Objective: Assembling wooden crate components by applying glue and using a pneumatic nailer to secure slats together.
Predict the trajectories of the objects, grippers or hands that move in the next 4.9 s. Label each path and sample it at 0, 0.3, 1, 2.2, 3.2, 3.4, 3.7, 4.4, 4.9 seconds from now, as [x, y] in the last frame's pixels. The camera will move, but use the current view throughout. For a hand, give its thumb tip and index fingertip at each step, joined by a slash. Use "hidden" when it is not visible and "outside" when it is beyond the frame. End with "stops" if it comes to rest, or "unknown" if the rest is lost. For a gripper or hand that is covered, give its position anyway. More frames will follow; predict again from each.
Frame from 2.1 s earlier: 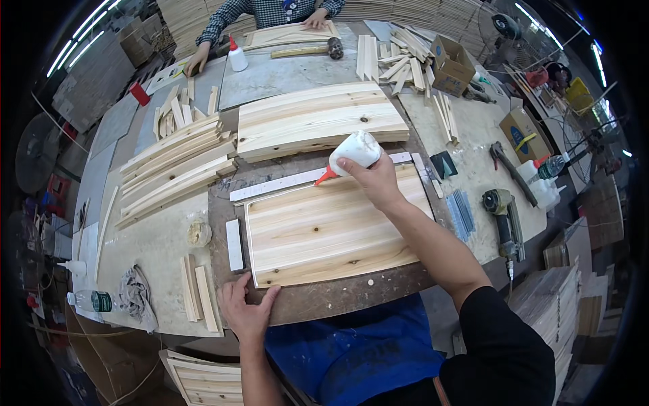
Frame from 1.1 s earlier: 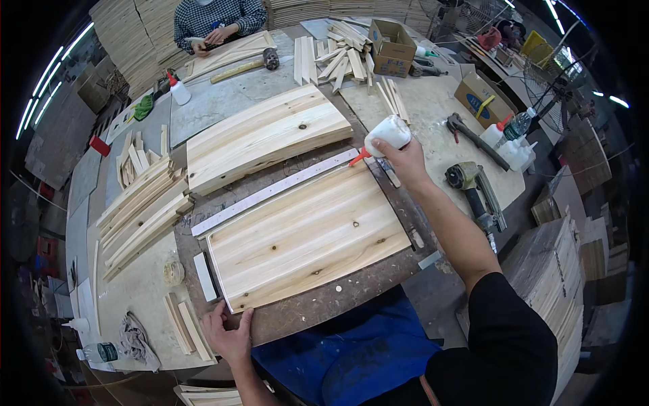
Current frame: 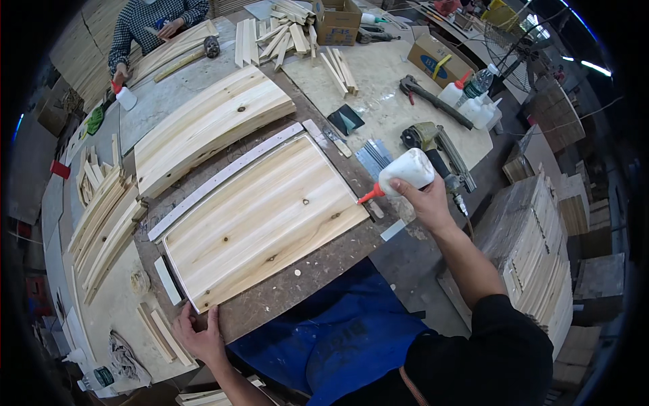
white glue bottle with red nozzle: [404, 175] [411, 187] [321, 222] [237, 199] [332, 97] [316, 94] [316, 94] [307, 89] [366, 98]
long wooden slat: hidden hidden hidden hidden [99, 246] [102, 255] [193, 294] [310, 319] [299, 316]
long wooden slat: hidden hidden hidden hidden [107, 251] [104, 265] [191, 314] [309, 330] [295, 326]
left hand: [212, 309]/[188, 304] [210, 308]/[187, 304] [217, 308]/[192, 303] [171, 322]/[162, 311] [98, 268]/[92, 261] [93, 271]/[83, 258] [185, 326]/[172, 314] [298, 344]/[292, 335] [293, 335]/[286, 326]
right hand: [393, 180]/[398, 167] [398, 197]/[403, 180] [311, 243]/[314, 206] [228, 190]/[228, 194] [357, 103]/[335, 99] [353, 115]/[331, 120] [332, 138]/[324, 141] [305, 99]/[311, 87] [357, 92]/[372, 81]

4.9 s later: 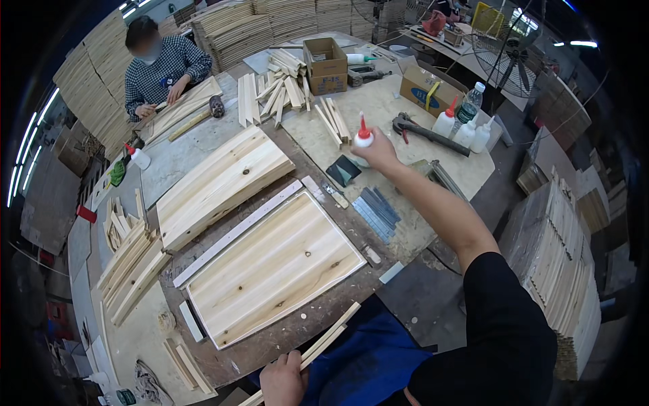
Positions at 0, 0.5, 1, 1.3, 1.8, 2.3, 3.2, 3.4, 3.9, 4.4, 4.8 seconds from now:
long wooden slat: [309, 353] [295, 350] [311, 341] [311, 343] [308, 344] [315, 342] [302, 341] [309, 334] [307, 326] stops
long wooden slat: [306, 362] [314, 337] [325, 338] [327, 336] [331, 340] [342, 338] [333, 336] [341, 329] [353, 339] [334, 343] [330, 336]
left hand: [304, 370]/[298, 362] [309, 359]/[292, 352] [325, 353]/[307, 345] [300, 362]/[290, 350] [305, 358]/[296, 349] [294, 360]/[284, 366] [254, 378]/[244, 375] [270, 378]/[258, 364] [262, 358]/[249, 344] [310, 376]/[300, 370] [293, 376]/[290, 374]
right hand: [352, 142]/[367, 127] [358, 291]/[348, 258] [352, 308]/[346, 302] [359, 302]/[353, 299] [363, 301]/[354, 299] [364, 300]/[359, 306] [385, 282]/[380, 286] [374, 287]/[367, 289] [383, 300]/[373, 305] [367, 305]/[358, 306] [363, 308]/[356, 304]

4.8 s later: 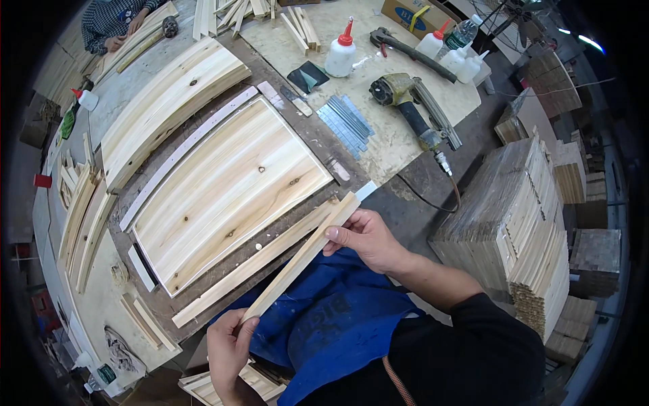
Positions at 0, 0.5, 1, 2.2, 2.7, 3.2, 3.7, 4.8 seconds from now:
long wooden slat: [258, 261] [258, 261] [258, 261] [267, 262] [278, 300] [263, 284] [248, 265] [193, 177]
long wooden slat: [291, 271] [282, 271] [269, 270] [240, 275] [266, 268] [273, 267] stops
left hand: [254, 321]/[250, 318] [248, 316]/[232, 297] [236, 308]/[229, 296] [203, 312]/[195, 312] [243, 291]/[232, 283] [246, 314]/[228, 296] [232, 294]/[217, 274] [191, 189]/[189, 177]
right hand: [329, 235]/[320, 231] [330, 234]/[314, 215] [354, 201]/[322, 204] [340, 232]/[327, 218] [362, 253]/[347, 246] [347, 218]/[346, 191] [322, 220]/[318, 200] [355, 167]/[359, 163]

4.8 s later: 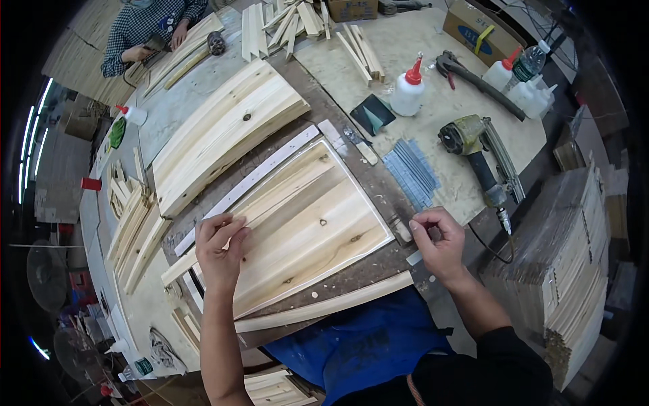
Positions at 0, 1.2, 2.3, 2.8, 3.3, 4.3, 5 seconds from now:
long wooden slat: [248, 215] [243, 243] [267, 371] [293, 363] [291, 369] [265, 359] [264, 352]
left hand: [246, 231]/[243, 221] [264, 242]/[268, 229] [280, 376]/[268, 373] [280, 379]/[265, 376] [270, 397]/[253, 400] [231, 399]/[216, 399] [223, 393]/[207, 391]
right hand: [413, 223]/[417, 219] [433, 217]/[434, 214] [315, 345]/[309, 332] [337, 335]/[336, 334] [316, 340]/[316, 333] [337, 318]/[321, 302] [333, 300]/[329, 287]

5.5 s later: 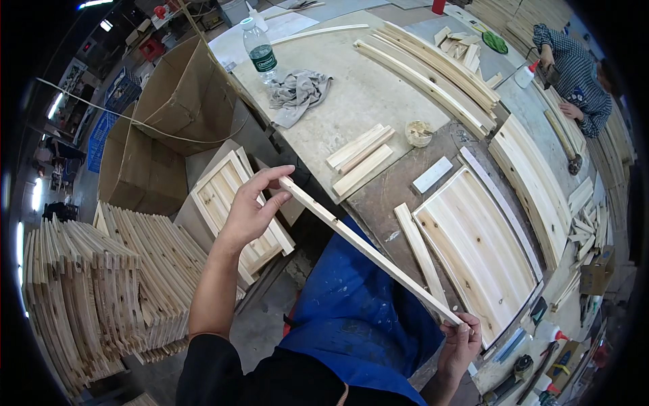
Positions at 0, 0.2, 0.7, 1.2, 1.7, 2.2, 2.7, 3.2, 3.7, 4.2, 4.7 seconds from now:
long wooden slat: [371, 252] [365, 249] [347, 213] [294, 91] [304, 95] [295, 83] stops
long wooden slat with dark knots: [425, 83] [425, 83] [425, 83] [425, 83] [425, 83] [422, 84] [492, 182] [451, 298] [457, 303] [446, 306] [447, 300]
left hand: [289, 196]/[290, 171] [273, 182]/[270, 156] [370, 279]/[372, 252] [286, 123]/[284, 110] [308, 115]/[293, 83] [417, 98]/[426, 90] [456, 151]/[474, 139] [422, 282]/[447, 267] [428, 287]/[452, 281] [434, 294]/[438, 285] [443, 275]/[437, 270]
right hand: [466, 322]/[462, 315] [460, 324]/[455, 315] [391, 317]/[396, 296] [372, 328]/[371, 317] [383, 331]/[384, 320] [394, 329]/[398, 317] [409, 332]/[423, 310] [457, 336]/[461, 322] [464, 345]/[475, 331] [468, 351]/[462, 347] [481, 355]/[463, 352]

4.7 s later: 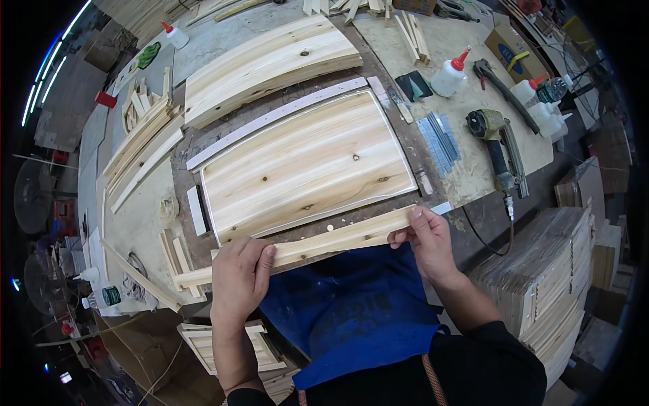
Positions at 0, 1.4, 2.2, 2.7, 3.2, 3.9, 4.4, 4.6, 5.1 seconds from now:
long wooden slat: [309, 242] [309, 242] [309, 242] [309, 242] [326, 248] [323, 248] [322, 249] [322, 249] [290, 255]
long wooden slat with dark knots: [299, 251] [272, 180] [281, 127] stops
short wooden slat: [406, 38] [406, 38] [406, 38] [406, 38] [406, 38] [406, 38] [401, 31] [395, 36] [348, 186]
left hand: [270, 248]/[267, 249] [250, 205]/[246, 181] [253, 148]/[255, 133] [263, 142]/[256, 124] [313, 269]/[310, 251] [313, 262]/[311, 252] [319, 259]/[316, 249] [324, 262]/[319, 251] [345, 184]/[346, 174]
right hand: [415, 205]/[399, 226] [441, 185]/[417, 188] [428, 191]/[411, 196] [422, 228]/[423, 218] [416, 247]/[422, 230] [411, 115]/[413, 109] [403, 53]/[407, 48] [410, 59]/[413, 49] [389, 232]/[386, 216]

